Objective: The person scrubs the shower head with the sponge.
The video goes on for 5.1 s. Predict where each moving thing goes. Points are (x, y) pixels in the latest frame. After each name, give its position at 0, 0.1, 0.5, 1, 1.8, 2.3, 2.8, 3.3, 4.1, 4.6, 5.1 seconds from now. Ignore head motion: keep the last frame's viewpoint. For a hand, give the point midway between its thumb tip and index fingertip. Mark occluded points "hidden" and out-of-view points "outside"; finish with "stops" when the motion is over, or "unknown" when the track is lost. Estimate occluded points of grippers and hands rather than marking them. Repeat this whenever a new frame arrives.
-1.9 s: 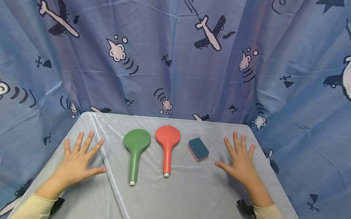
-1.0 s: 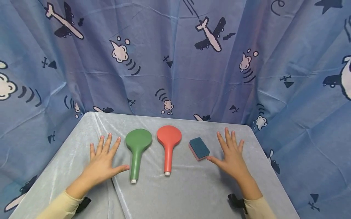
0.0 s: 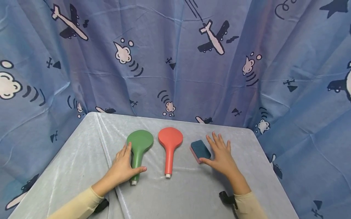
green shower head: (139, 148) (139, 148) (139, 148) (137, 148) (146, 130) (159, 137) (161, 137) (164, 134) stops
blue and pink sponge: (201, 151) (201, 151) (201, 151) (201, 151) (200, 151) (204, 138) (197, 139) (194, 141) (183, 148) (184, 146) (190, 140)
left hand: (144, 154) (144, 154) (144, 156) (142, 160) (149, 149) (157, 157) (157, 156) (157, 152) stops
right hand: (209, 148) (208, 148) (207, 151) (208, 155) (207, 155) (212, 143) (207, 146) (203, 150) (195, 155) (194, 154) (197, 149)

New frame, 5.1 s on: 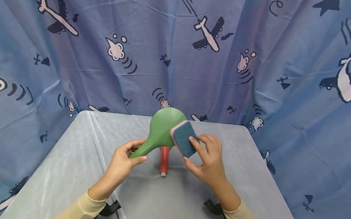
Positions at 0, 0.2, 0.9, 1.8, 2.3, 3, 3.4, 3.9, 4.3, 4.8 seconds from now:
green shower head: (161, 133) (158, 132) (163, 137) (163, 140) (166, 143) (165, 143) (165, 140) (160, 132) (158, 128) (161, 129)
blue and pink sponge: (185, 139) (177, 142) (191, 133) (185, 134) (188, 132) (184, 135) (197, 128) (184, 135) (170, 145) (168, 145)
right hand: (192, 148) (189, 149) (196, 142) (191, 144) (194, 143) (192, 144) (201, 137) (191, 144) (183, 151) (181, 152)

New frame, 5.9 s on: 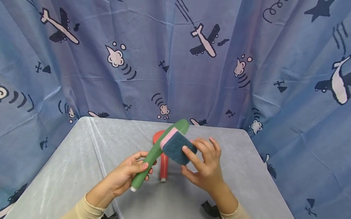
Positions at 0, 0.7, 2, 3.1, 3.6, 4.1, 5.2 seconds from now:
green shower head: (163, 138) (165, 135) (165, 141) (165, 142) (164, 145) (161, 150) (158, 153)
blue and pink sponge: (178, 146) (177, 152) (197, 136) (196, 134) (196, 137) (179, 148) (173, 151)
left hand: (157, 160) (156, 159) (150, 153) (150, 151) (151, 153) (152, 156) (154, 156)
right hand: (190, 154) (191, 158) (206, 139) (206, 137) (200, 143) (183, 155) (182, 155)

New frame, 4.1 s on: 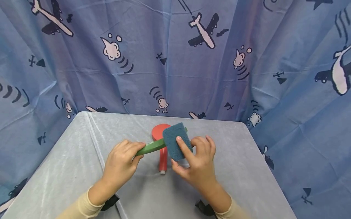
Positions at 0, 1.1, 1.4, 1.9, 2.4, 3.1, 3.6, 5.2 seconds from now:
green shower head: (160, 144) (157, 147) (164, 138) (162, 139) (166, 131) (160, 131) (166, 135) (171, 133)
blue and pink sponge: (178, 142) (172, 145) (196, 126) (193, 134) (201, 126) (188, 135) (199, 129) (167, 147)
left hand: (151, 150) (152, 150) (150, 147) (149, 146) (150, 146) (149, 145) (156, 151) (161, 158)
right hand: (182, 149) (180, 149) (204, 129) (202, 140) (210, 133) (195, 144) (205, 140) (181, 152)

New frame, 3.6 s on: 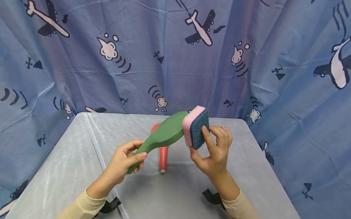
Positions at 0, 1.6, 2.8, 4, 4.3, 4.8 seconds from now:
blue and pink sponge: (196, 127) (165, 145) (164, 147) (176, 137) (188, 128) (177, 137)
left hand: (154, 150) (159, 157) (159, 157) (154, 155) stops
right hand: (202, 137) (179, 151) (176, 153) (185, 145) (192, 139) (185, 145)

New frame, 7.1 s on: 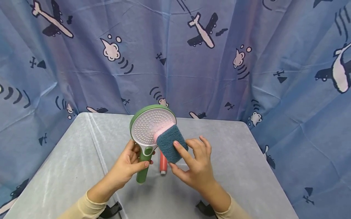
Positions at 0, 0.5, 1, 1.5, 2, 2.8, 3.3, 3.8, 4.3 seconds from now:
green shower head: (150, 133) (147, 145) (146, 147) (149, 142) (147, 133) (155, 147) (152, 146) (151, 143) (149, 146)
blue and pink sponge: (171, 143) (163, 149) (162, 151) (169, 145) (200, 124) (214, 120) (206, 124) (174, 141) (198, 125)
left hand: (154, 149) (155, 150) (153, 149) (147, 144) (139, 137) (148, 147) (148, 149) (149, 148) (139, 151)
right hand: (179, 152) (172, 158) (170, 159) (176, 152) (207, 129) (223, 127) (212, 129) (182, 148) (203, 132)

